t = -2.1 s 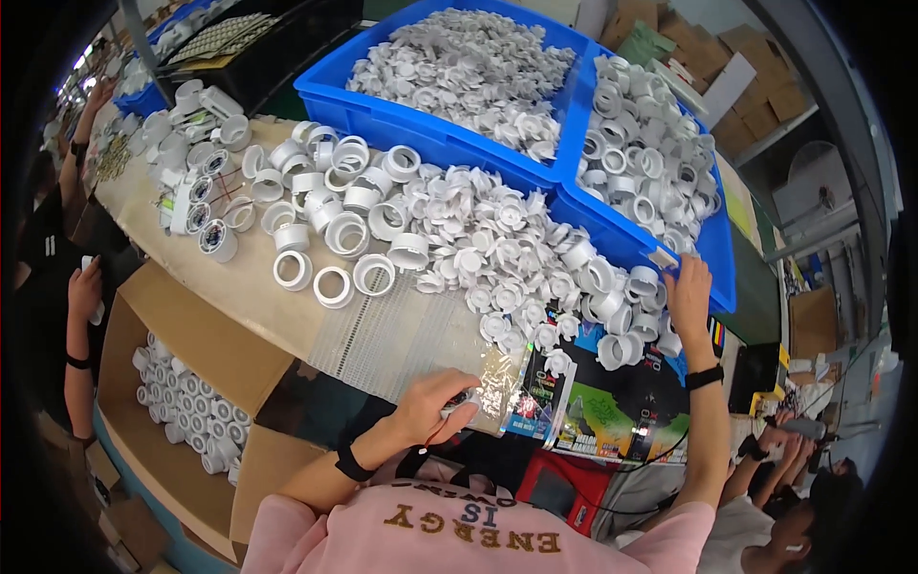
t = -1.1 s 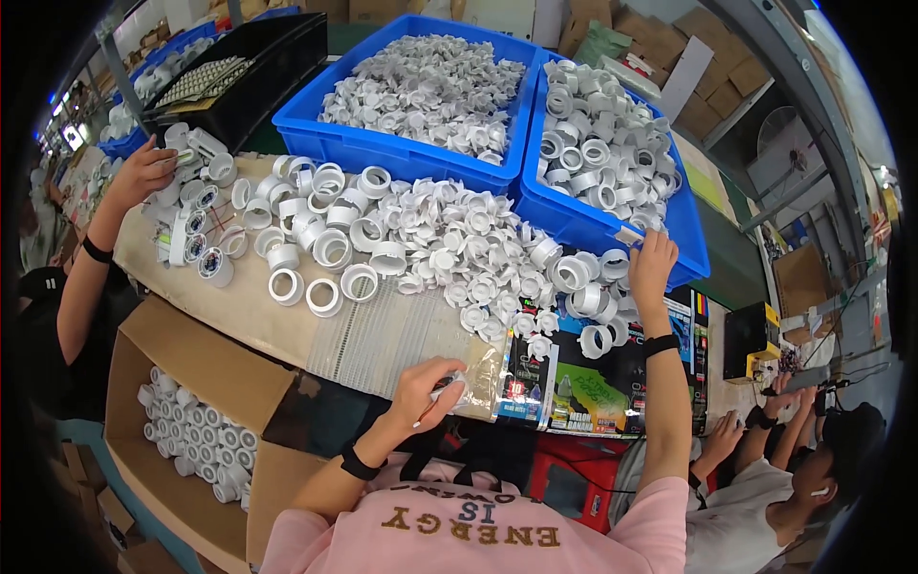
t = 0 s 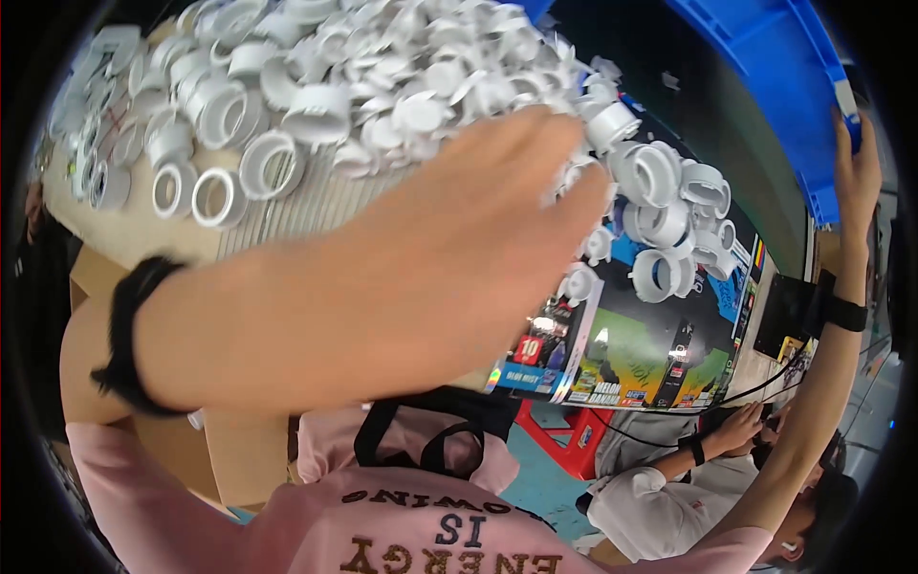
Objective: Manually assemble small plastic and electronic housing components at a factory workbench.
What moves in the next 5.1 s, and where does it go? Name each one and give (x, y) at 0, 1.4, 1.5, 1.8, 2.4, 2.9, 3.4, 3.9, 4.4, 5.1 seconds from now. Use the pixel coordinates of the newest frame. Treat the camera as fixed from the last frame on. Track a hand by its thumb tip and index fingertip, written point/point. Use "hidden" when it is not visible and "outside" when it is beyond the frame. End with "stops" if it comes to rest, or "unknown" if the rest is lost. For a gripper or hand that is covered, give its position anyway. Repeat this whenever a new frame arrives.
blue bin of white rings: (782, 72) (675, 84) (681, 88) (691, 92) (718, 72) stops
pile of white pronged caps: (445, 79) (445, 79) (445, 79) (470, 156) (486, 144) (462, 125) (462, 125) (462, 125) (447, 118) (447, 126)
left hand: (508, 253)/(572, 174) (538, 38)/(590, 24) (538, 47)/(594, 35) (572, 60)/(588, 43) (549, 160)/(574, 149) (485, 7)/outside outside outside outside outside
right hand: (829, 109)/(840, 98) (763, 172)/(781, 154) (766, 178)/(783, 160) (761, 198)/(777, 180) (688, 130)/(703, 103) outside outside (532, 45)/(536, 12) (463, 53)/(483, 2) (394, 18)/(408, 9)

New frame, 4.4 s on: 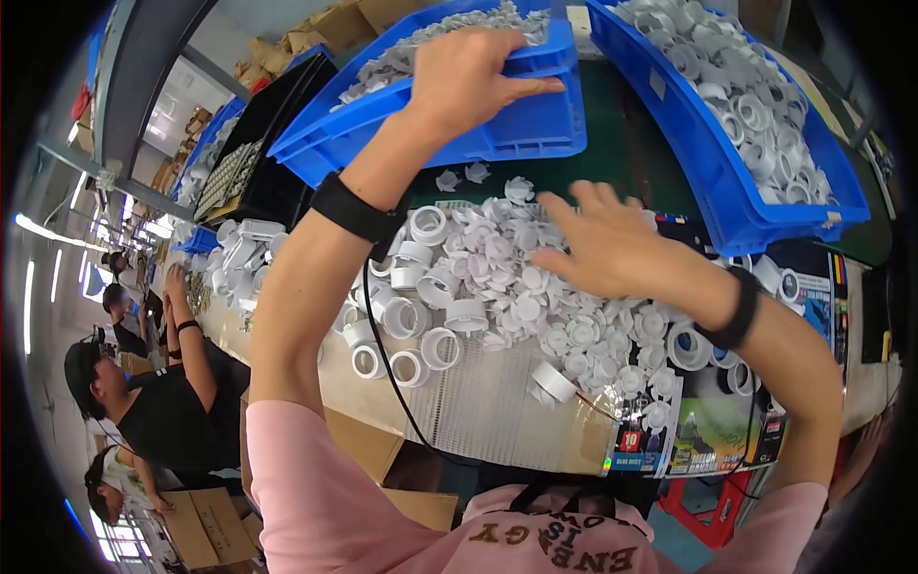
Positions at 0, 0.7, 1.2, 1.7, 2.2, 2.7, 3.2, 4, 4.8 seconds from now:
blue bin of white caps: (430, 86) (424, 89) (443, 98) (441, 122) (442, 116) (444, 115) (456, 115) (445, 110) (445, 102)
pile of white pronged caps: (552, 294) (561, 285) (569, 294) (563, 296) (563, 296) (566, 308) (577, 303) (537, 340) (537, 340)
left hand: (556, 89)/(520, 55) (571, 111)/(537, 85) (547, 97)/(514, 62) (520, 115)/(494, 87) (561, 133)/(527, 102) (566, 132)/(534, 101) (577, 167)/(558, 141) (591, 201)/(583, 175) (389, 252)/(385, 240)
right hand: (544, 257)/(545, 203) (496, 209)/(502, 195) (610, 277)/(613, 237) (524, 165)/(538, 132) (588, 212)/(583, 198) (519, 287)/(529, 213) (463, 279)/(484, 242) (644, 198)/(649, 148) (514, 164)/(530, 145)

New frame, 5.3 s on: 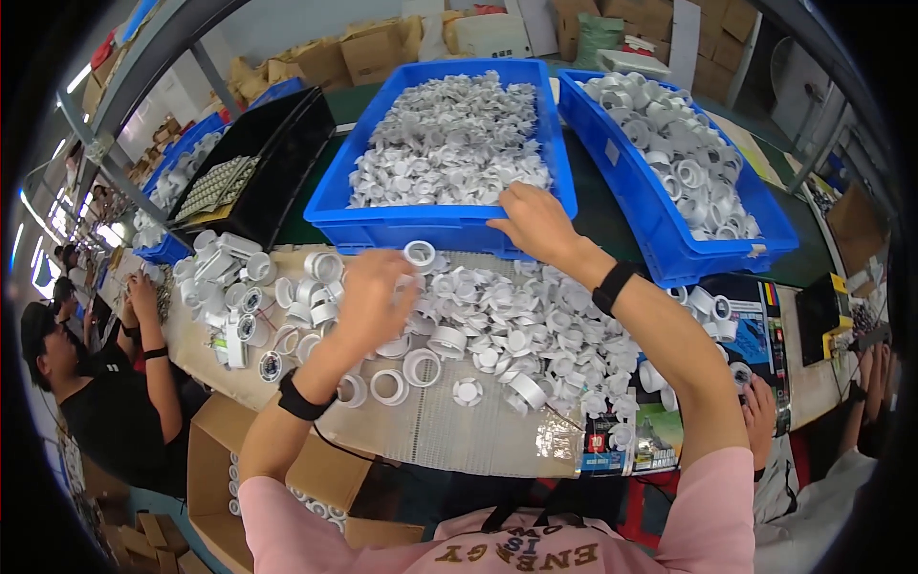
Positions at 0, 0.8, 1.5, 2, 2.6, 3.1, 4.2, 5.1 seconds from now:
blue bin of white rings: (674, 165) (674, 165) (674, 165) (677, 166) (663, 158) (646, 156) (653, 165) (654, 167)
pile of white pronged caps: (545, 327) (570, 335) (582, 342) (577, 345) (582, 341) (570, 342) stops
left hand: (414, 286)/(410, 275) (550, 298)/(530, 294) (550, 292)/(545, 269) (558, 303)/(544, 292) (564, 309)/(550, 292) (553, 318)/(543, 293) (579, 238)/(572, 216) (574, 237)/(572, 214)
right hand: (496, 223)/(510, 210) (580, 177)/(582, 174) (594, 288)/(602, 271) (664, 229)/(683, 241) (600, 200)/(618, 220) (568, 212)/(582, 223) (743, 245)/(744, 250) (750, 251)/(750, 252)

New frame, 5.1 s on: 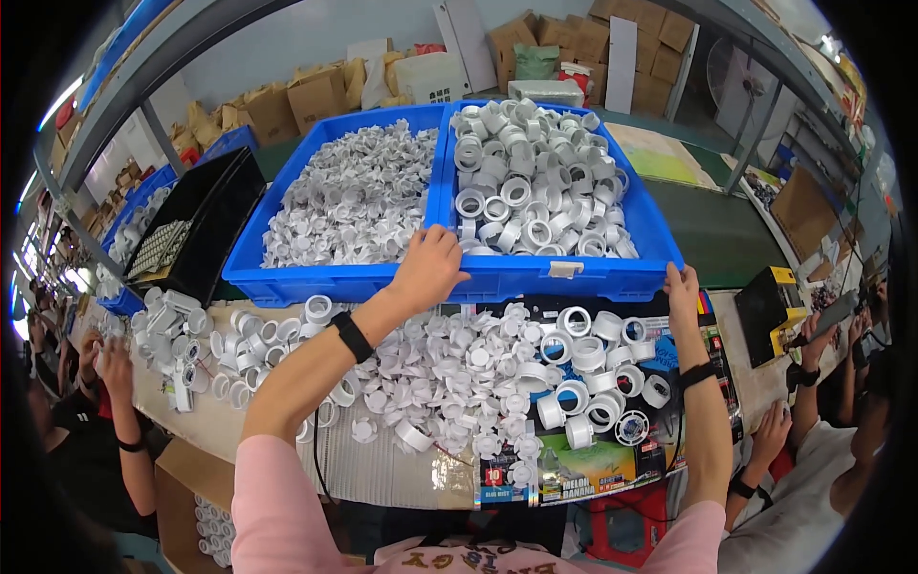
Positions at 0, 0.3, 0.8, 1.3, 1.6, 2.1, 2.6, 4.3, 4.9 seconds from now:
blue bin of white rings: (548, 194) (548, 189) (586, 207) (554, 224) stops
white round housing with wires: (633, 428) (633, 428) (633, 428) (633, 428) (633, 428) (633, 428) (633, 428) (493, 515) (494, 511)
left hand: (461, 277)/(455, 255) (462, 269)/(455, 246) (486, 281)/(480, 257) (440, 257)/(439, 238) (435, 264)/(436, 226) (440, 286)/(433, 254) (439, 572)/(453, 543) (481, 484)/(511, 472) (488, 525)/(504, 472)
right hand: (669, 261)/(671, 262) (679, 244)/(679, 245) (686, 288)/(690, 278) (612, 440)/(618, 432) (585, 435)/(590, 429) (576, 433)/(583, 430) (599, 450)/(599, 447) (485, 533)/(508, 488) (492, 523)/(503, 483)

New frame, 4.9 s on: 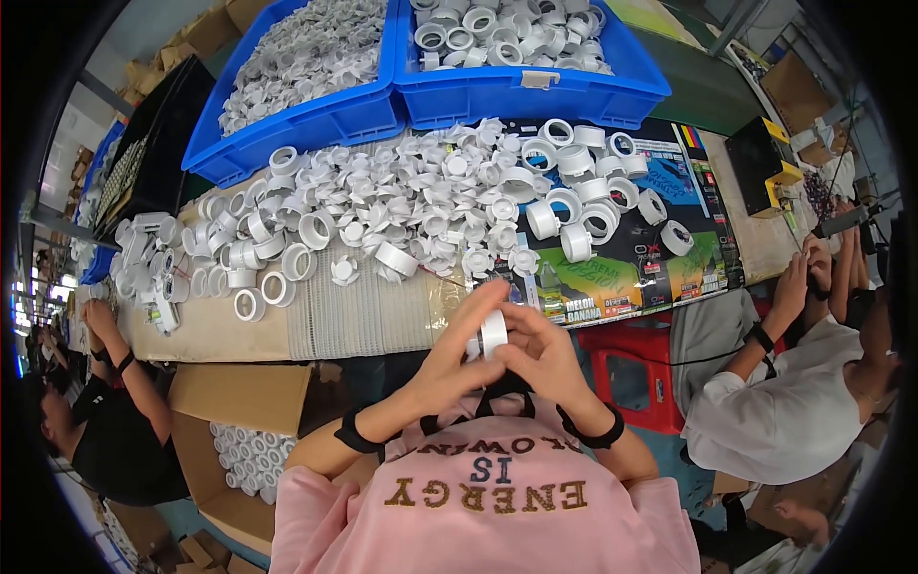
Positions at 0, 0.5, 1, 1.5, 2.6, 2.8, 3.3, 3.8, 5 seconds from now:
white round housing with wires: (493, 334) (465, 325) (464, 324) (457, 335) (442, 342) (432, 332) (430, 355) (376, 353) (179, 317)
white pronged cap: (475, 346) (473, 346) (485, 326) (477, 331) hidden hidden hidden hidden hidden
white plastic ring: (575, 241) (572, 242) (507, 334) (500, 332) (468, 338) (455, 317) (449, 342) (413, 335) hidden
left hand: (490, 353)/(499, 288) (480, 317)/(493, 299) (452, 304)/(472, 281) (453, 317)/(463, 304) (442, 327)/(455, 312) (413, 291)/(450, 296) (400, 306)/(456, 318) (406, 348)/(396, 316) (422, 328)/(411, 304)
right hand: (494, 355)/(499, 306) (580, 251)/(572, 253) (494, 352)/(524, 286) (486, 359)/(510, 304) (457, 375)/(474, 316) (452, 358)/(477, 305) (449, 378)/(469, 324) (425, 370)/(427, 315) (501, 303)/(494, 298)

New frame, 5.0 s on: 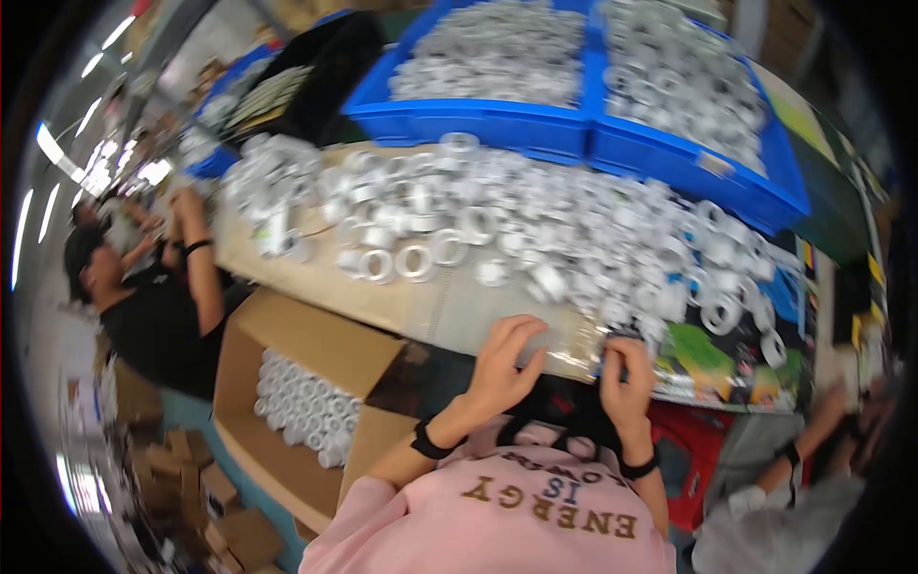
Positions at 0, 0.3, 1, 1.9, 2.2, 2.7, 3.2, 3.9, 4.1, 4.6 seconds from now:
white round housing with wires: hidden hidden (751, 353) (670, 376) (643, 369) (606, 380) (594, 393) (579, 381) (572, 361) hidden
white pronged cap: hidden hidden hidden hidden (597, 331) (581, 370) (580, 383) (577, 400) (580, 364) hidden
white plastic ring: (671, 301) (671, 301) (671, 301) (671, 301) (671, 301) (671, 301) (671, 301) (667, 286) (656, 316) (613, 386)
left hand: (540, 352)/(541, 326) (550, 351)/(556, 338) (581, 350)/(590, 332) (634, 324)/(635, 313) (604, 305)/(604, 327) (594, 346)/(632, 340) (600, 344)/(631, 347) (593, 383)/(576, 370) (557, 316)/(594, 341) (579, 337)/(583, 343)
right hand: (615, 353)/(613, 346) (704, 368)/(707, 360) (742, 357)/(772, 347) (660, 391)/(683, 359) (632, 383)/(659, 348) (590, 404)/(622, 355) (584, 418)/(619, 368) (662, 297)/(659, 298) (668, 320)/(664, 320) (583, 393)/(622, 357)

